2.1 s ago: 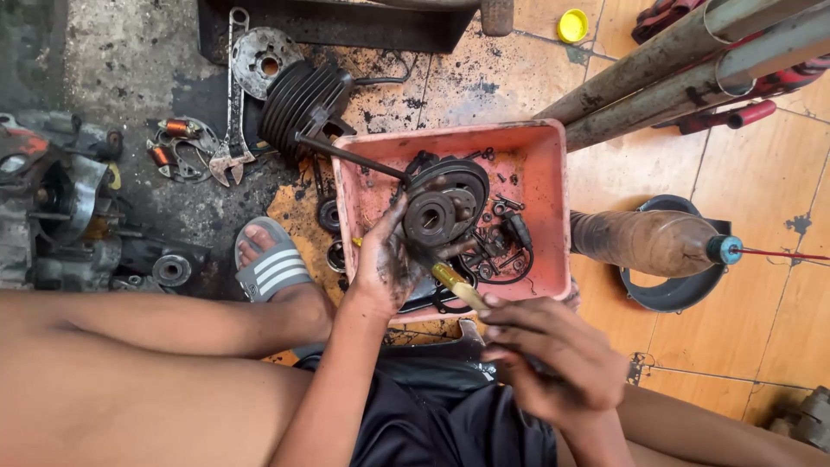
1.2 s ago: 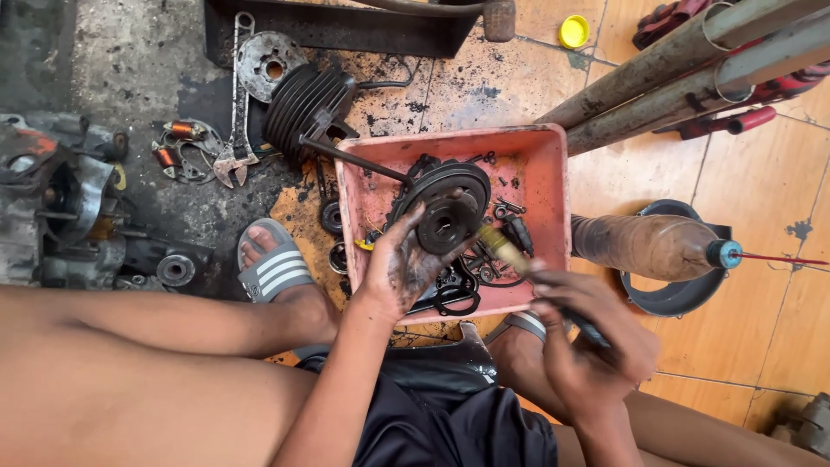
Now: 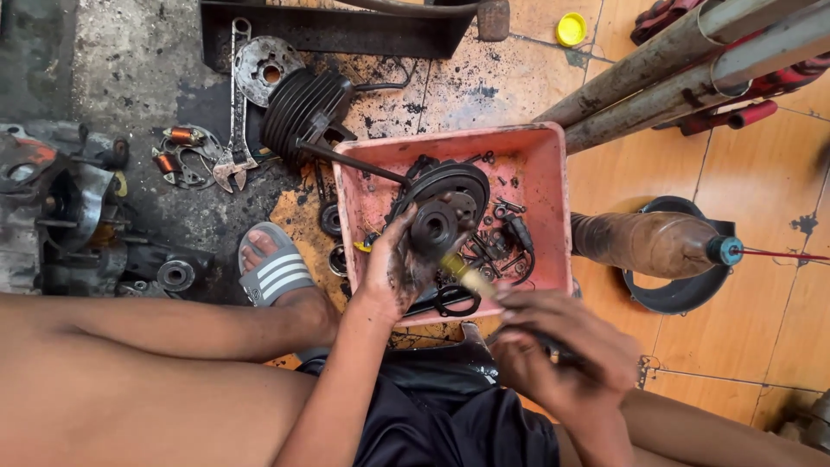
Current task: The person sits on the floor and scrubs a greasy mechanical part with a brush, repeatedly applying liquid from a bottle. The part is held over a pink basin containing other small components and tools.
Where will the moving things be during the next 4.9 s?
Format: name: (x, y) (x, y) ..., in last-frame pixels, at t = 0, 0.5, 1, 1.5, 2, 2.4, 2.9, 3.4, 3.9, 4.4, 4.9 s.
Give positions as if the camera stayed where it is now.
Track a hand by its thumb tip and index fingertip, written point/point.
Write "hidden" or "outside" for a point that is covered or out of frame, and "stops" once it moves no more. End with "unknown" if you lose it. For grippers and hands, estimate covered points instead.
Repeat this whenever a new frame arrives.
paintbrush with black-tipped handle: (482, 288) (514, 263) (468, 291) (576, 245) (522, 263) (492, 274) (489, 281) stops
plastic bottle with blue cap and red straw: (652, 244) (652, 244) (652, 244) (652, 244) (652, 244) (652, 244) (652, 244) (634, 244) (573, 262) (572, 294) (585, 302)
left hand: (415, 207)/(442, 199) (424, 208)/(456, 208) (415, 213)/(445, 217) (421, 204)/(447, 205) (407, 207)/(434, 203) (410, 206)/(435, 203) (421, 205)/(450, 202) (422, 206)/(448, 205) (415, 207)/(444, 197) (408, 210)/(437, 193) (408, 212)/(435, 196)
right hand: (509, 329)/(509, 325) (524, 294)/(528, 296) (483, 333)/(484, 324) (617, 251)/(621, 251) (530, 258)/(537, 251) (512, 287)/(515, 278) (550, 282)/(570, 282) (587, 244)/(665, 224) (550, 297)/(556, 228) (540, 318)/(543, 252) (558, 321)/(550, 256)

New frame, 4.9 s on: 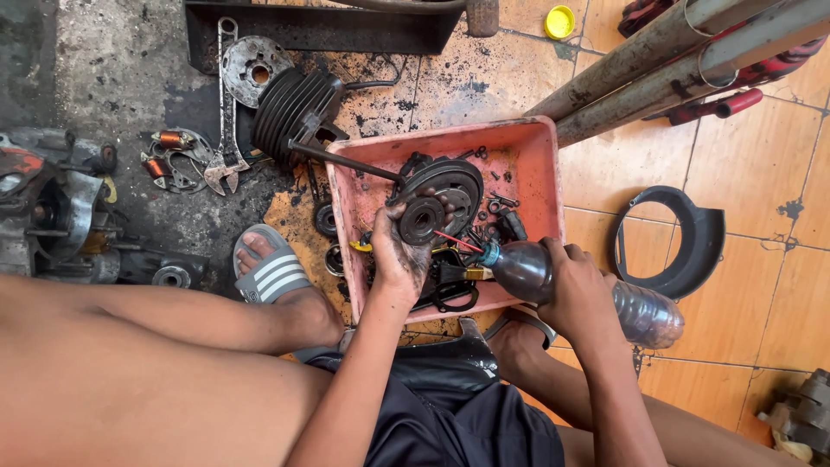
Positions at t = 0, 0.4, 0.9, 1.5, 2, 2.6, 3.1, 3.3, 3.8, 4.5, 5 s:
round greasy metal gear part: (420, 219) (418, 223) (422, 231) (421, 232) (428, 232) (425, 223) (429, 223) (431, 226) (433, 228) (438, 226) (439, 231)
paintbrush with black-tipped handle: (480, 274) (480, 274) (480, 274) (480, 274) (480, 274) (480, 274) (480, 274) (480, 274) (488, 282) (550, 212) (518, 255)
plastic bottle with blue cap and red straw: (580, 291) (589, 294) (594, 300) (601, 304) (587, 294) (631, 229) (651, 232) stops
left hand: (402, 207)/(429, 191) (398, 210)/(426, 194) (398, 217)/(425, 202) (396, 220)/(423, 207) (406, 219)/(430, 208) (403, 206)/(431, 194) (409, 208)/(436, 196) (410, 207)/(439, 197) (414, 208)/(445, 197) (417, 210)/(449, 197) (419, 213)/(443, 206)
right hand: (553, 310)/(545, 247) (558, 311)/(549, 248) (565, 312)/(555, 252) (563, 314)/(559, 250) (555, 307)/(553, 240) (590, 235)/(665, 208) (557, 249)/(591, 275) (509, 257)/(549, 243) (506, 290)/(512, 272) (557, 229)/(592, 220) (533, 263)/(557, 256)

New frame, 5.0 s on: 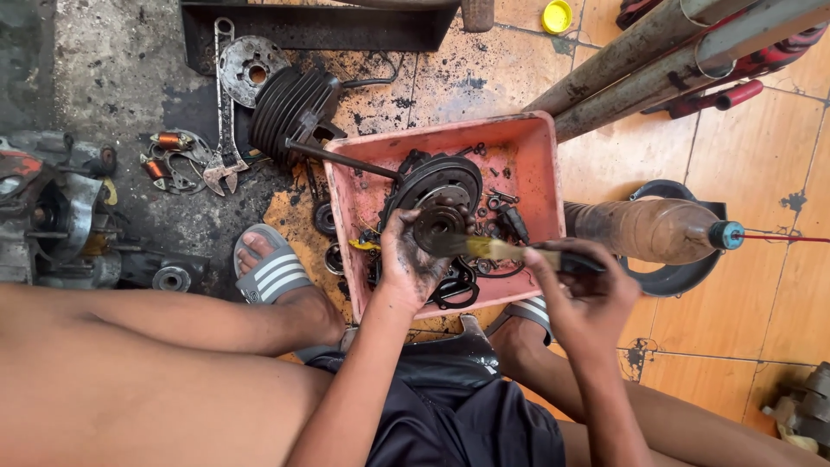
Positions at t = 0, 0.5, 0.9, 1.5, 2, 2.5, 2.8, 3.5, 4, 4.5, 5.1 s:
paintbrush with black-tipped handle: (514, 253) (489, 270) (452, 287) (509, 242) (535, 249) (489, 274) (490, 278) (461, 286) (486, 280) (506, 271) (477, 288)
left hand: (418, 212)/(442, 204) (415, 206)/(440, 201) (412, 206)/(430, 209) (411, 192)/(446, 191) (430, 203)/(456, 198) (432, 199)/(452, 195) (430, 204)/(449, 202) (431, 206)/(446, 211) (423, 202)/(430, 195) (424, 195)/(458, 198) (433, 201)/(461, 206)
right hand: (532, 261)/(556, 254) (500, 287)/(512, 286) (466, 320)/(480, 313) (521, 267)/(536, 270) (555, 275)/(576, 279) (513, 311)/(519, 308) (503, 317)/(516, 310) (473, 319)/(486, 314) (500, 316)/(513, 314) (520, 308)/(529, 309) (476, 331)/(498, 331)

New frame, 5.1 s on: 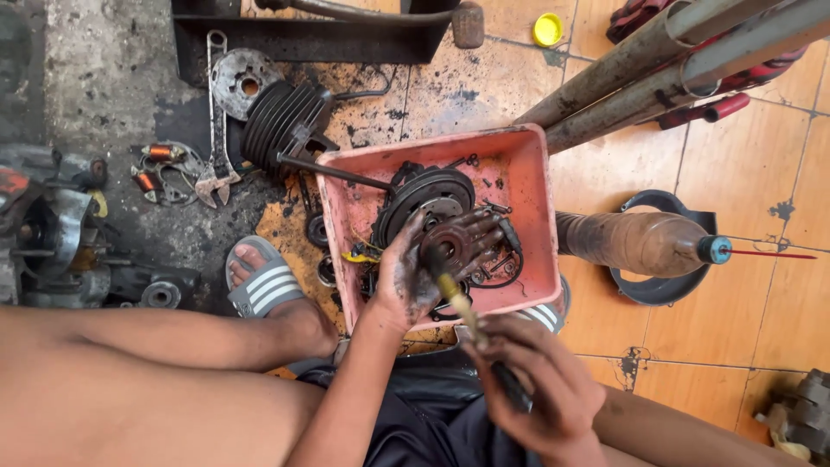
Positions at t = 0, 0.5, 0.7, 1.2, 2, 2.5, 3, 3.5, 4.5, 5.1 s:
round greasy metal gear part: (444, 249) (443, 246) (442, 246) (442, 247) (443, 247) (439, 247) (436, 244) (429, 242) (423, 235) (404, 238)
paintbrush with black-tipped handle: (464, 309) (490, 296) (509, 282) (512, 281) (505, 288) (534, 268) (506, 289) (487, 311) (498, 259) (466, 249)
left hand: (422, 216)/(451, 220) (423, 216)/(446, 213) (418, 216)/(446, 216) (416, 217)/(447, 215) (420, 217)/(445, 216) (414, 217)/(442, 216) (413, 220)/(426, 219) (409, 218)/(435, 208) (404, 213)/(414, 215) (394, 220)/(400, 219)
right hand: (465, 350)/(486, 350) (504, 317)/(525, 321) (524, 304)/(550, 307) (528, 302)/(548, 307) (519, 291)/(535, 291) (571, 276)/(587, 278) (540, 291)/(554, 287) (509, 327)/(533, 325) (532, 265)/(548, 271) (488, 249)/(503, 249)

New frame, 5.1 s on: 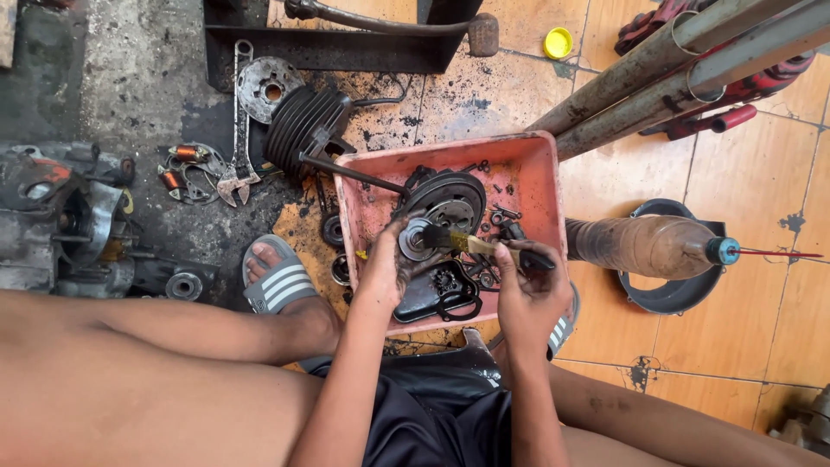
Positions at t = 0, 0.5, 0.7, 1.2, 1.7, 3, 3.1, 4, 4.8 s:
round greasy metal gear part: (418, 239) (413, 232) (409, 236) (417, 236) (425, 238) (426, 220) (430, 223) (430, 227) (423, 235)
paintbrush with black-tipped handle: (480, 246) (442, 258) (460, 255) (476, 236) (487, 239) (473, 247) (487, 240) (452, 257) (440, 270)
left hand: (409, 220)/(415, 221) (390, 209)/(414, 211) (382, 210)/(404, 212) (393, 208)/(420, 214) (403, 207)/(430, 215) (410, 203)/(425, 203) (414, 210)/(429, 208) (414, 210)/(432, 209) (404, 220)/(416, 224)
right hand: (501, 247)/(516, 247) (440, 265)/(447, 268) (467, 261)/(478, 260) (489, 243)/(496, 245) (492, 242)/(506, 249) (488, 252)/(507, 257) (503, 251)/(517, 262) (473, 286)/(459, 292) (460, 297)/(451, 312)

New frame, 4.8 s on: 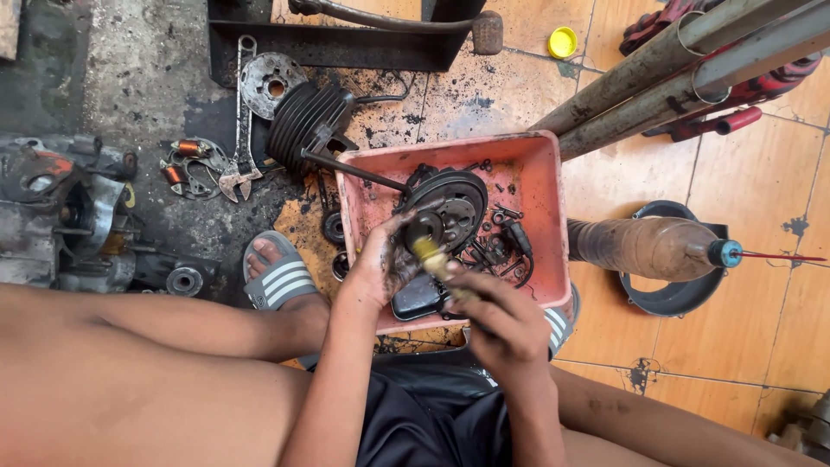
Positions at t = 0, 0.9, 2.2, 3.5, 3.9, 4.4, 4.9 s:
round greasy metal gear part: (423, 232) (409, 223) (418, 223) (424, 227) stops
paintbrush with black-tipped handle: (438, 267) (464, 239) (459, 258) (473, 255) (471, 253) (465, 254) (467, 245)
left hand: (404, 217)/(416, 221) (391, 208)/(403, 209) (396, 210)/(411, 214) (413, 210)/(428, 208) (415, 207)/(430, 206) (414, 212)/(425, 213) (408, 215)/(420, 218)
right hand: (458, 294)/(449, 310) (479, 247)/(490, 249) (479, 255)/(496, 260) (473, 267)/(482, 274) (485, 276)/(491, 281) (478, 272)/(475, 286) (476, 262)/(464, 274)

